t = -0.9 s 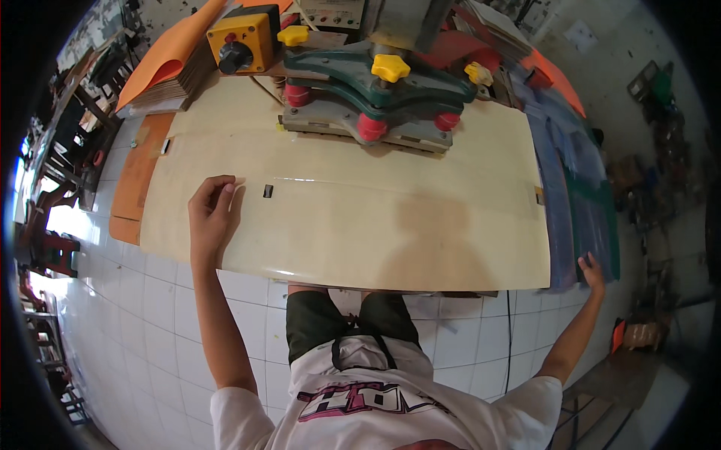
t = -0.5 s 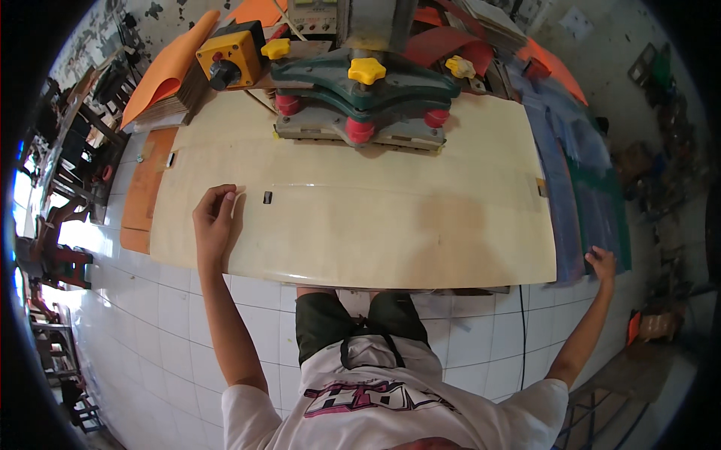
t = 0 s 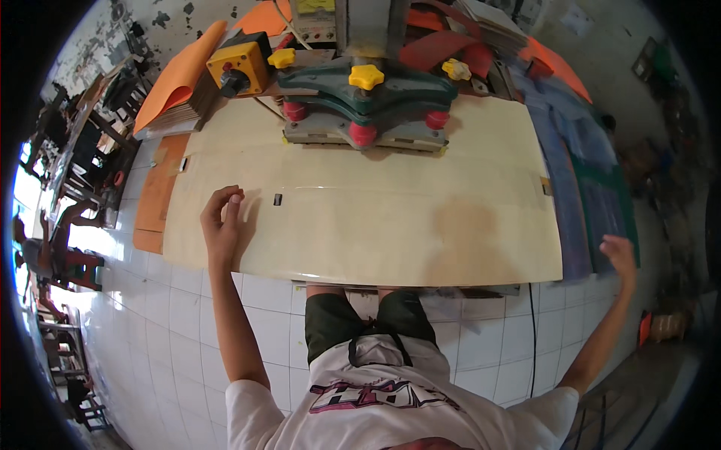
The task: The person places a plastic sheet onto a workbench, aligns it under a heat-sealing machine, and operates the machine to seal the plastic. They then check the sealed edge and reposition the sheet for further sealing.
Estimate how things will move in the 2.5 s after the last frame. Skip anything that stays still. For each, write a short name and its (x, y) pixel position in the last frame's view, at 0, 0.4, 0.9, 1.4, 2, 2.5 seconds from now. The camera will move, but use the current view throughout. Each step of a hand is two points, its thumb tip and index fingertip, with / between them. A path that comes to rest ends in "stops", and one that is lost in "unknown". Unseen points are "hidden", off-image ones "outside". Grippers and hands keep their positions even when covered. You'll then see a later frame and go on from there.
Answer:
left hand: (236, 196)/(238, 191) (98, 391)/(70, 361) unknown

